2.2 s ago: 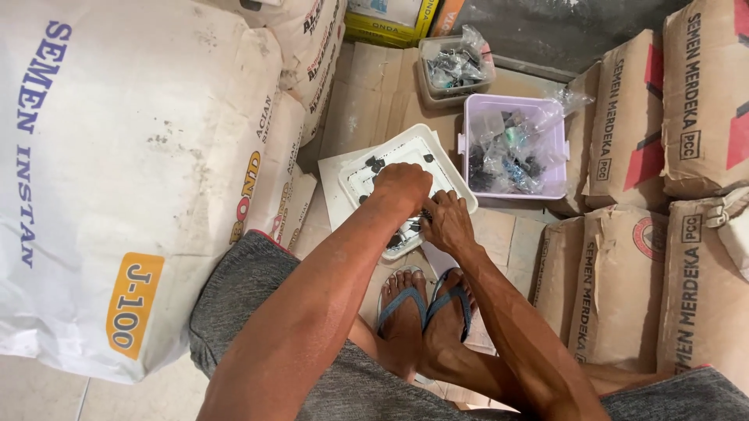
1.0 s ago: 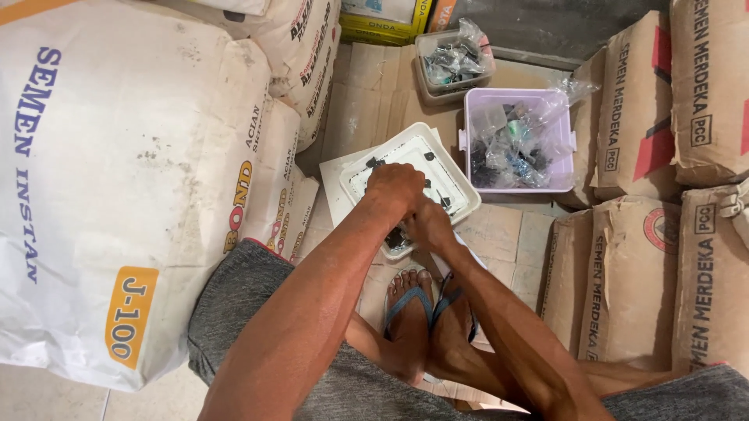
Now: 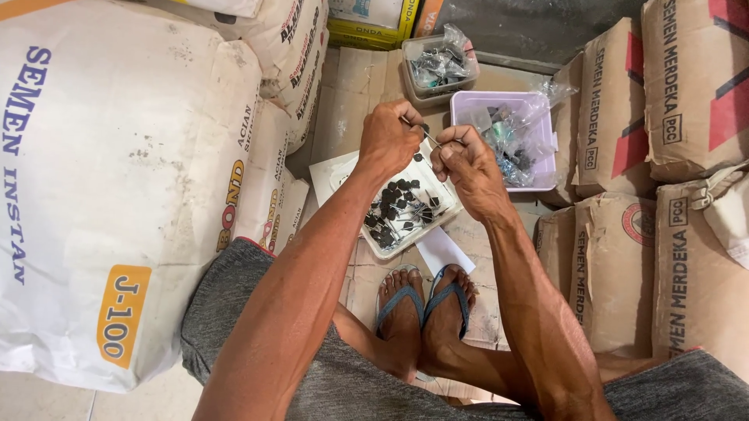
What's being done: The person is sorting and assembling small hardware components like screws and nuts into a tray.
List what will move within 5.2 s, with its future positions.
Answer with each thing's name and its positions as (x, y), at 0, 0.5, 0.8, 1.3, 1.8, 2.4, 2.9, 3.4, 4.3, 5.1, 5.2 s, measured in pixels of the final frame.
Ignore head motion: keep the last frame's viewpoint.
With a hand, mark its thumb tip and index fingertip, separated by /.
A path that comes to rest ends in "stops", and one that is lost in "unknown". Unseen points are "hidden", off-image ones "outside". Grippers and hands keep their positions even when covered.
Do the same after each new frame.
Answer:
bunch of black-headed nails: (417, 125) (425, 142) (423, 151) hidden hidden hidden hidden (428, 145) hidden hidden hidden
black-headed nail: hidden hidden hidden hidden hidden hidden (438, 155) (454, 140) hidden hidden hidden
left hand: (415, 130)/(423, 129) (430, 149)/(435, 151) (423, 158)/(424, 159) (412, 183)/(414, 183) (405, 188)/(408, 185) (403, 185)/(405, 182) (422, 153)/(431, 160) (421, 146)/(428, 142) (428, 160)/(435, 162) (405, 180)/(407, 175) (404, 179)/(407, 176)
right hand: (444, 151)/(442, 137) (434, 158)/(437, 139) (426, 166)/(426, 155) (410, 216)/(410, 211) (401, 220)/(403, 225) (405, 210)/(409, 214) (431, 163)/(435, 160) (444, 140)/(443, 138) (433, 158)/(428, 148) (392, 234)/(388, 231) (393, 236)/(392, 233)

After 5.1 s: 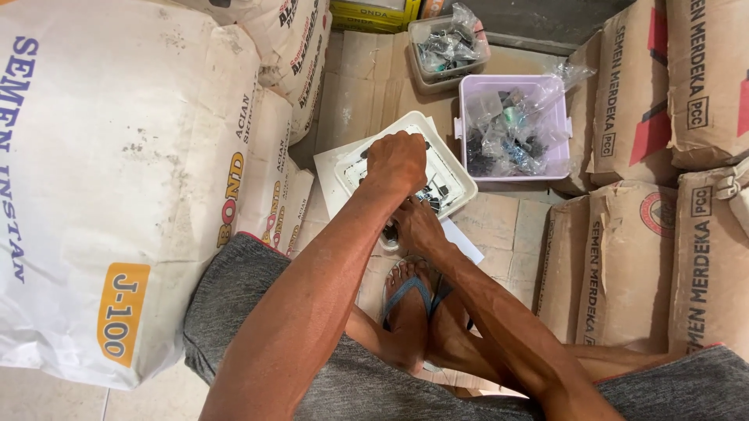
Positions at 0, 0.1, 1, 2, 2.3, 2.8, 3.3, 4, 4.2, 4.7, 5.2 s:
left hand: (410, 169)/(412, 164) (409, 169)/(412, 165) (430, 162)/(426, 160) (420, 129)/(428, 132) (413, 127)/(420, 128) (422, 132)/(431, 133) (411, 159)/(412, 154) (399, 174)/(401, 167) (398, 172)/(401, 167) (408, 169)/(411, 165) (405, 177)/(407, 171)
right hand: (397, 224)/(393, 221) (398, 226)/(397, 223) (437, 157)/(440, 147) (410, 211)/(406, 210) (458, 142)/(455, 133) (446, 148)/(443, 139) (427, 177)/(428, 175) (426, 194)/(429, 191) (432, 180)/(432, 176) (413, 199)/(412, 205) (409, 206)/(405, 208)

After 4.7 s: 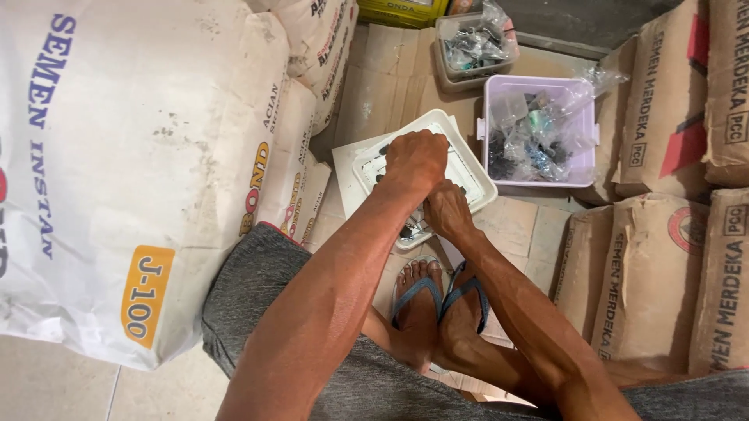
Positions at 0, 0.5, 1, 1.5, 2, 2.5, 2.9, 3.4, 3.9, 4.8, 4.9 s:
left hand: (428, 167)/(432, 163) (425, 175)/(427, 169) (427, 167)/(429, 164) (446, 134)/(457, 135) (449, 141)/(454, 133) (445, 126)/(453, 129) (450, 154)/(447, 145) (443, 156)/(441, 153) (441, 154)/(439, 151) (440, 130)/(446, 136) (444, 130)/(448, 132)
right hand: (429, 198)/(429, 204) (426, 205)/(421, 206) (445, 185)/(441, 183) (476, 133)/(479, 128) (471, 134)/(476, 129) (459, 144)/(467, 106) (450, 172)/(453, 173) (427, 215)/(422, 211) (446, 182)/(441, 176) (453, 200)/(451, 197) (450, 205)/(451, 194)

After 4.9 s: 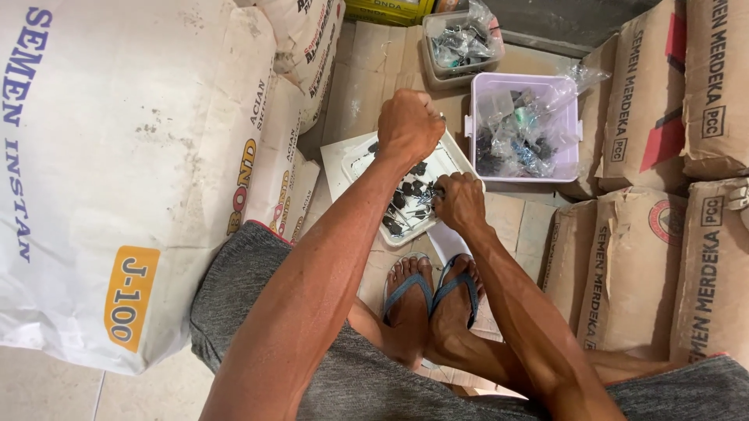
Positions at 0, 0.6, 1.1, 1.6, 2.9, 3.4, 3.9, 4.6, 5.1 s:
black-headed nail: hidden (448, 182) (462, 132) (450, 141) hidden hidden hidden hidden hidden
black-headed nail: hidden hidden hidden hidden hidden hidden (437, 190) (457, 149) hidden
left hand: (432, 124)/(437, 127) (428, 134)/(440, 139) (422, 123)/(433, 125) (429, 128)/(441, 130) (431, 150)/(432, 149) (433, 143)/(430, 140) (434, 138)/(440, 140) (429, 134)/(442, 137) (438, 146)/(448, 150)
right hand: (439, 200)/(439, 190) (449, 188)/(451, 180) (465, 137)/(466, 126) (446, 148)/(451, 135) (443, 159)/(443, 149) (441, 176)/(437, 177) (448, 204)/(444, 200) (460, 149)/(459, 141) (443, 155)/(443, 145)

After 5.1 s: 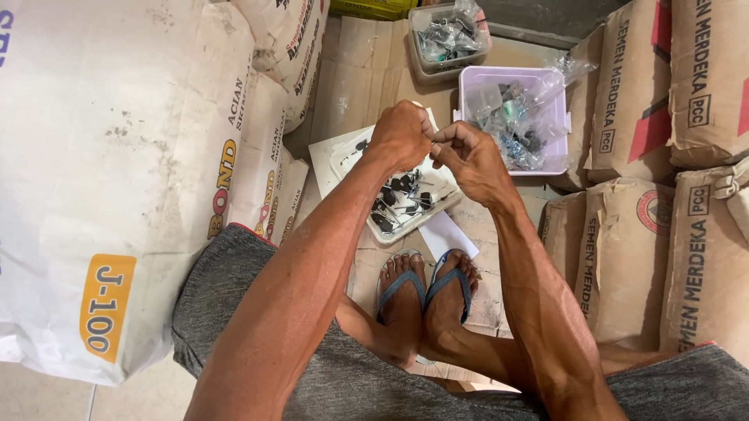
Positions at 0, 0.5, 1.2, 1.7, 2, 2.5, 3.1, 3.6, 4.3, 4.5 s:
left hand: (425, 140)/(436, 144) (422, 169)/(430, 162) (406, 159)/(414, 154) (436, 131)/(438, 135) (413, 127)/(412, 118) (409, 129)/(414, 121) (409, 122)/(423, 118) (435, 126)/(439, 123) (403, 149)/(410, 144) (402, 154)/(409, 152)
right hand: (430, 149)/(429, 139) (410, 189)/(409, 186) (390, 193)/(392, 195) (442, 129)/(436, 136) (426, 195)/(424, 192) (430, 196)/(431, 195) (445, 141)/(438, 140) (437, 132)/(443, 112) (408, 192)/(408, 188) (377, 200)/(374, 198)

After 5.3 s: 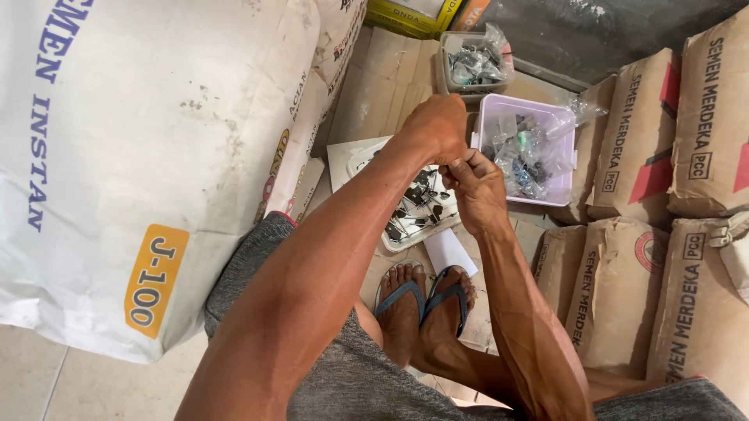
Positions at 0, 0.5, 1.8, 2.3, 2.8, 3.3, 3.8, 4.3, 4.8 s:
left hand: (464, 153)/(457, 142) (446, 142)/(445, 135) (458, 146)/(457, 145) (461, 166)/(456, 156) (430, 165)/(440, 159) (445, 160)/(445, 151) (465, 145)/(461, 147) (451, 144)/(450, 146) (442, 130)/(444, 139)
right hand: (452, 159)/(450, 162) (399, 194)/(397, 194) (463, 161)/(464, 151) (455, 161)/(449, 162) (429, 200)/(427, 193) (416, 173)/(415, 174) (473, 156)/(470, 151) (422, 219)/(421, 217) (469, 167)/(466, 164)

